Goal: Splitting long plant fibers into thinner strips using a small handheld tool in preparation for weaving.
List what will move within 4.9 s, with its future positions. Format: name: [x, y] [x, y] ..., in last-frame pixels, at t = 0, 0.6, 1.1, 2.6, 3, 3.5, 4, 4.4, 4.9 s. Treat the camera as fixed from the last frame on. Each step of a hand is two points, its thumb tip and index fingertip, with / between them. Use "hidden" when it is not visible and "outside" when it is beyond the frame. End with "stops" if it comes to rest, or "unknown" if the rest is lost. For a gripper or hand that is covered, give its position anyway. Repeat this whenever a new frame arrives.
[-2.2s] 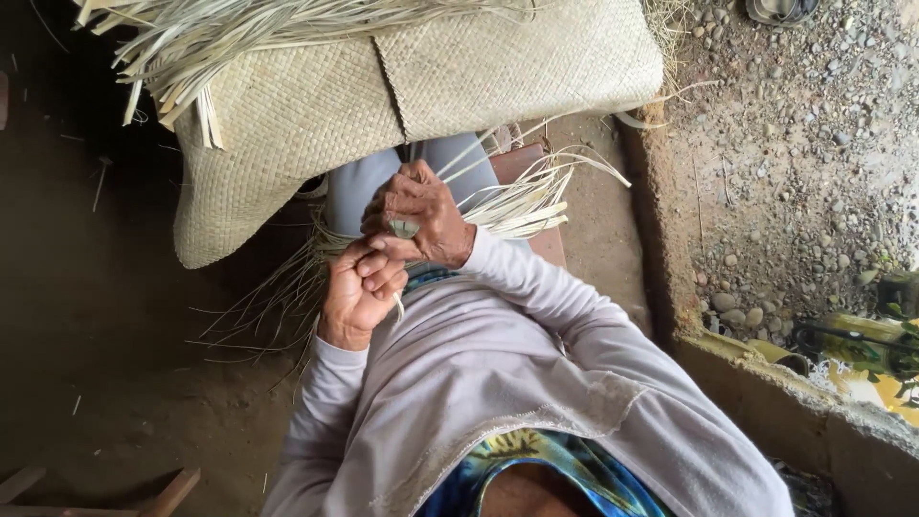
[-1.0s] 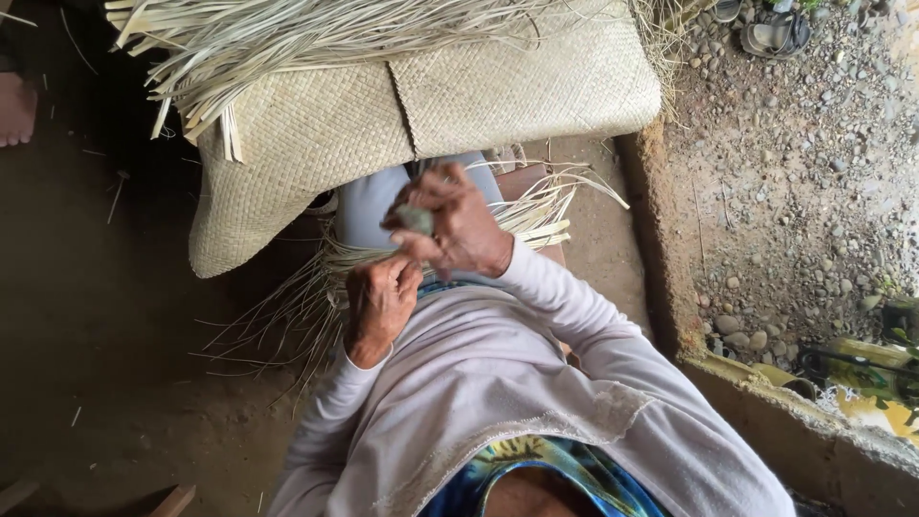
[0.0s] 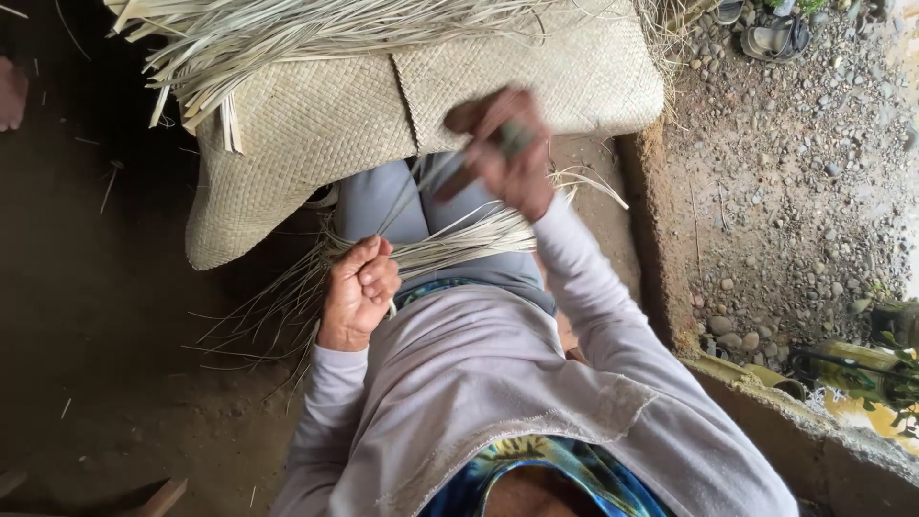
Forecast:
flat green and reddish stick tool: [485, 155] [408, 206] [506, 122] [573, 79] [466, 215] [468, 226] [490, 195] [573, 125] [719, 139]
long pale fiber strips held together: [398, 208] [394, 238] [419, 193] [440, 209] [425, 176] [443, 171] [468, 192] [501, 201] [391, 254]
left hand: [376, 245]/[385, 249] [392, 242]/[402, 251] [363, 278]/[356, 250] [415, 264]/[419, 280] [420, 226]/[426, 239] [427, 227]/[431, 242] [441, 246]/[442, 266] [436, 292]/[435, 312] [359, 299]/[353, 316]
right hand: [487, 184]/[485, 119] [381, 203]/[408, 208] [498, 95]/[500, 114] [571, 47]/[571, 60] [443, 185]/[441, 199] [434, 214]/[439, 221] [472, 171]/[470, 170] [579, 81]/[574, 88] [743, 85]/[733, 98]

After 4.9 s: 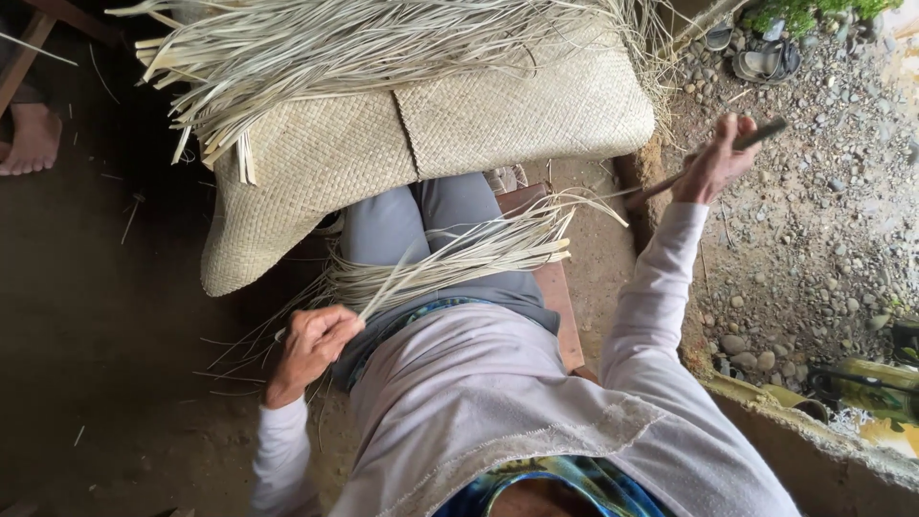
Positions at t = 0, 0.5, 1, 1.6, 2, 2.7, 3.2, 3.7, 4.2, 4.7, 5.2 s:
flat green and reddish stick tool: [709, 159] [444, 263] [437, 256] [550, 142] [470, 234] [410, 205] [586, 137] [627, 169] [507, 227] [479, 241] [492, 207]
long pale fiber strips held together: [395, 276] [419, 264] [415, 266] [426, 229] [391, 225] [388, 244] [400, 213] [168, 343] [435, 199] [441, 206] [449, 209]
left hand: [364, 320]/[358, 337] [428, 277]/[423, 292] [415, 273]/[412, 292] [317, 323]/[307, 307] [360, 265]/[372, 268] [378, 261]/[387, 270] [196, 315]/[210, 327] [15, 424]/[90, 417] [422, 237]/[430, 245] [430, 241]/[433, 242] [431, 247]/[437, 259]
right hand: [729, 109]/[720, 121] [420, 260]/[441, 259] [406, 247]/[435, 259] [546, 103]/[554, 135] [422, 252]/[438, 238] [385, 198]/[404, 203] [593, 101]/[593, 133] [644, 133]/[628, 146] [470, 209]/[467, 214] [440, 228]/[441, 226] [460, 180]/[465, 184]

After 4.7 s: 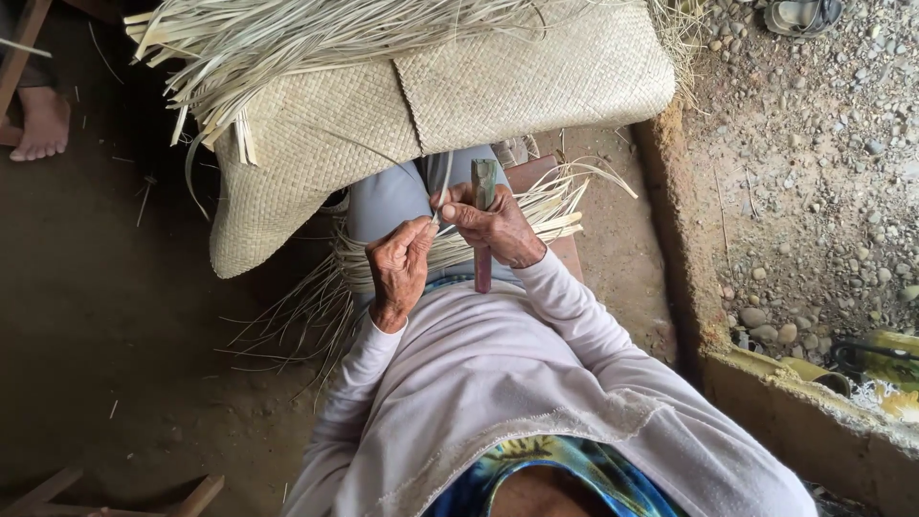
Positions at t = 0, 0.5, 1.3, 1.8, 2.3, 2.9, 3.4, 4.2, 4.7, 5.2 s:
flat green and reddish stick tool: [482, 223] [496, 187] [478, 175] [471, 187] [491, 181] [454, 252] [558, 146] [527, 160] [621, 148] [478, 224]
long pale fiber strips held together: [442, 187] [451, 190] [443, 200] [443, 205] [464, 209] [440, 205] [467, 182] [447, 202] [386, 184] [467, 186]
left hand: [432, 223]/[435, 225] [432, 230]/[439, 242] [427, 229]/[433, 241] [424, 228]/[424, 243] [447, 236]/[447, 247] [436, 218]/[431, 241] [437, 216]/[437, 231] [433, 224]/[434, 234] [363, 214]/[366, 222] [450, 225]/[457, 236]
right hand: [441, 210]/[443, 208] [462, 158]/[468, 163] [449, 152]/[458, 159] [448, 168]/[480, 183] [472, 172]/[490, 175] [445, 249]/[447, 239] [548, 107]/[543, 125] [514, 131]/[528, 149] [617, 118]/[631, 132] [457, 200]/[462, 224]

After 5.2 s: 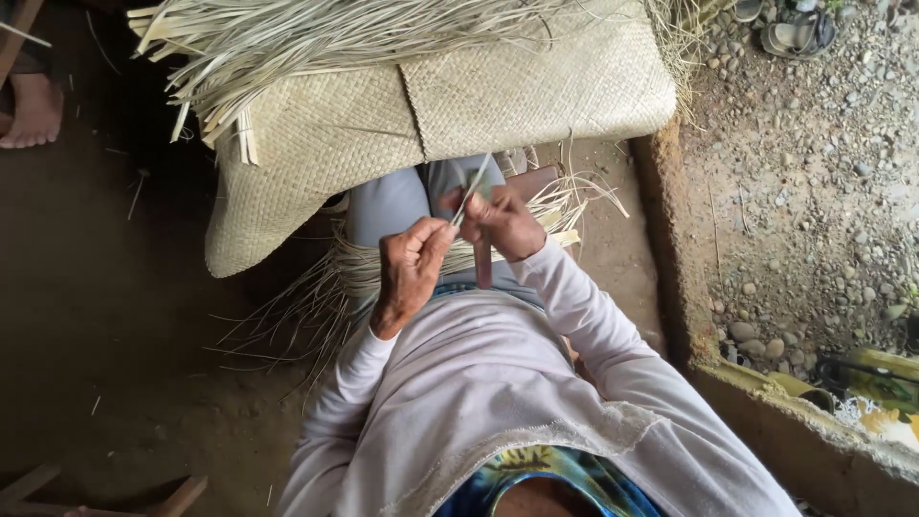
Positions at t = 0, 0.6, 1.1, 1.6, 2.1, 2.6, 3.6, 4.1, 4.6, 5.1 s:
flat green and reddish stick tool: [481, 230] [494, 210] [443, 217] [582, 140] [491, 196] [437, 214] [522, 198] [693, 150] [774, 69] [483, 216]
long pale fiber strips held together: [471, 191] [436, 178] [423, 219] [448, 184] [422, 201] [416, 212] [187, 186] [500, 175] [339, 202] [449, 214]
left hand: [452, 229]/[459, 240] [407, 212]/[408, 226] [421, 219]/[422, 234] [352, 214]/[367, 220] [396, 206]/[396, 207] [420, 219]/[417, 210] [286, 194]/[269, 194] [373, 237]/[361, 254] [319, 234]/[307, 261] [437, 230]/[445, 253]
right hand: [461, 205]/[465, 229] [475, 169]/[469, 177] [423, 207]/[441, 216] [587, 92]/[601, 122] [462, 145]/[446, 160] [406, 176]/[415, 181] [488, 190]/[480, 183] [607, 135]/[607, 153] [767, 62]/[742, 76] [447, 177]/[454, 208]

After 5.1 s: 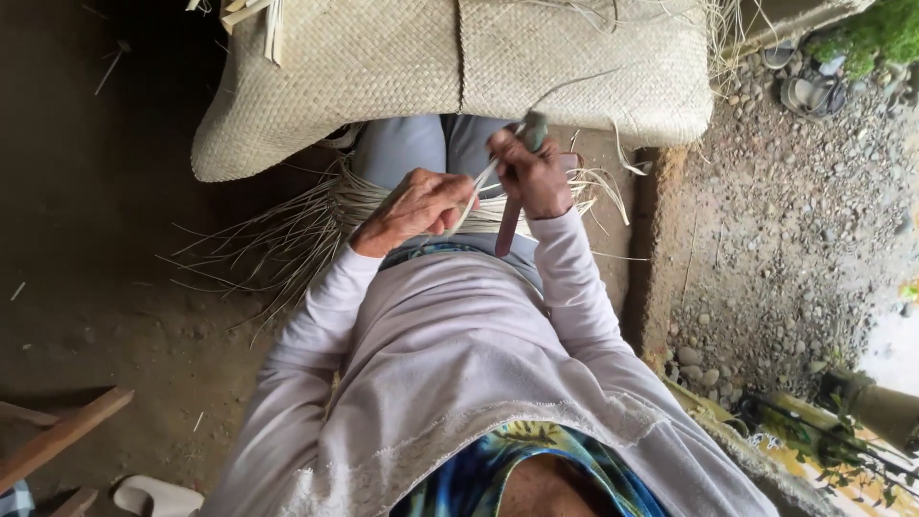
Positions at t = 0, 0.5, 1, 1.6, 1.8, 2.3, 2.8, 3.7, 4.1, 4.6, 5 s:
flat green and reddish stick tool: [520, 181] [598, 155] [534, 213] [464, 160] [458, 164] [550, 114] [830, 151] [494, 193] [490, 188] [567, 94] [727, 128]
long pale fiber strips held together: [488, 169] [503, 150] [466, 125] [528, 143] [529, 140] [493, 167] [535, 128] [440, 192] [451, 198] [477, 152] [465, 118]
left hand: [475, 181]/[474, 208] [440, 194]/[440, 217] [413, 171]/[420, 192] [450, 193]/[421, 216] [439, 194]/[415, 214] [460, 204]/[430, 220] [217, 105]/[220, 119] [430, 193]/[425, 204] [430, 193]/[441, 200] [408, 187]/[421, 196] [81, 167]/[79, 156]
right hand: [495, 130]/[492, 165] [611, 90]/[598, 118] [527, 194]/[499, 226] [446, 175]/[462, 179] [439, 176]/[460, 180] [535, 106]/[547, 133] [842, 131]/[800, 160] [452, 185]/[458, 184] [464, 177]/[478, 181] [558, 77]/[557, 109] [715, 107]/[704, 139]

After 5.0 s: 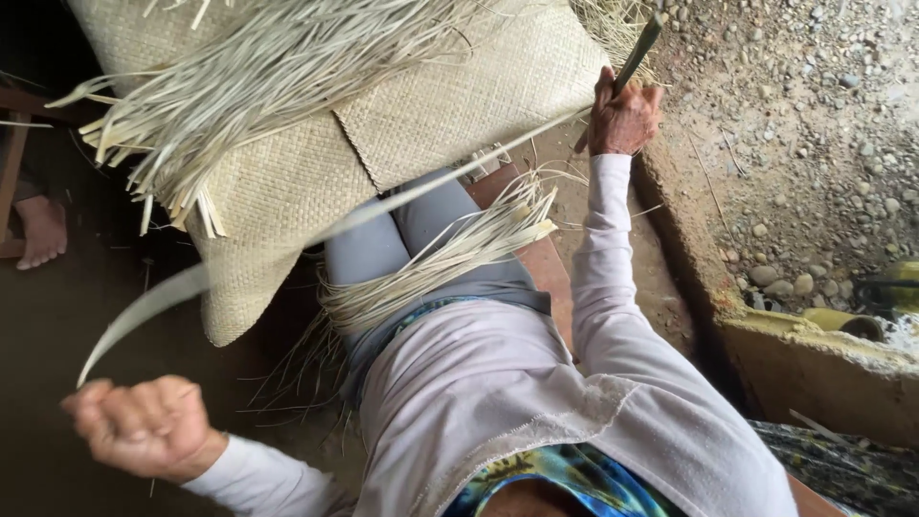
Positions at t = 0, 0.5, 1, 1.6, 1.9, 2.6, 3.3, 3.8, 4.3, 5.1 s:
flat green and reddish stick tool: [620, 82] [369, 284] [438, 140] [354, 252] [360, 248] [550, 97] [417, 206] [626, 120] [646, 126] [390, 254]
long pale fiber strips held together: [366, 214] [396, 266] [250, 307] [346, 283] [347, 284] [318, 266] [333, 273] [197, 458] [250, 379] [346, 233]
left hand: [98, 409]/[89, 403] [386, 332]/[384, 344] [63, 479]/[58, 492] [368, 286]/[378, 297] [376, 284]/[381, 301] [301, 328]/[311, 325] [345, 307]/[359, 314] outside unknown
right hand: [596, 72]/[608, 101] [358, 317]/[396, 297] [416, 142]/[438, 165] [353, 277]/[383, 269] [354, 266]/[385, 268] [518, 106]/[520, 108] [381, 215]/[401, 212] [607, 108]/[607, 142] [639, 111]/[622, 126] [384, 278]/[391, 269]

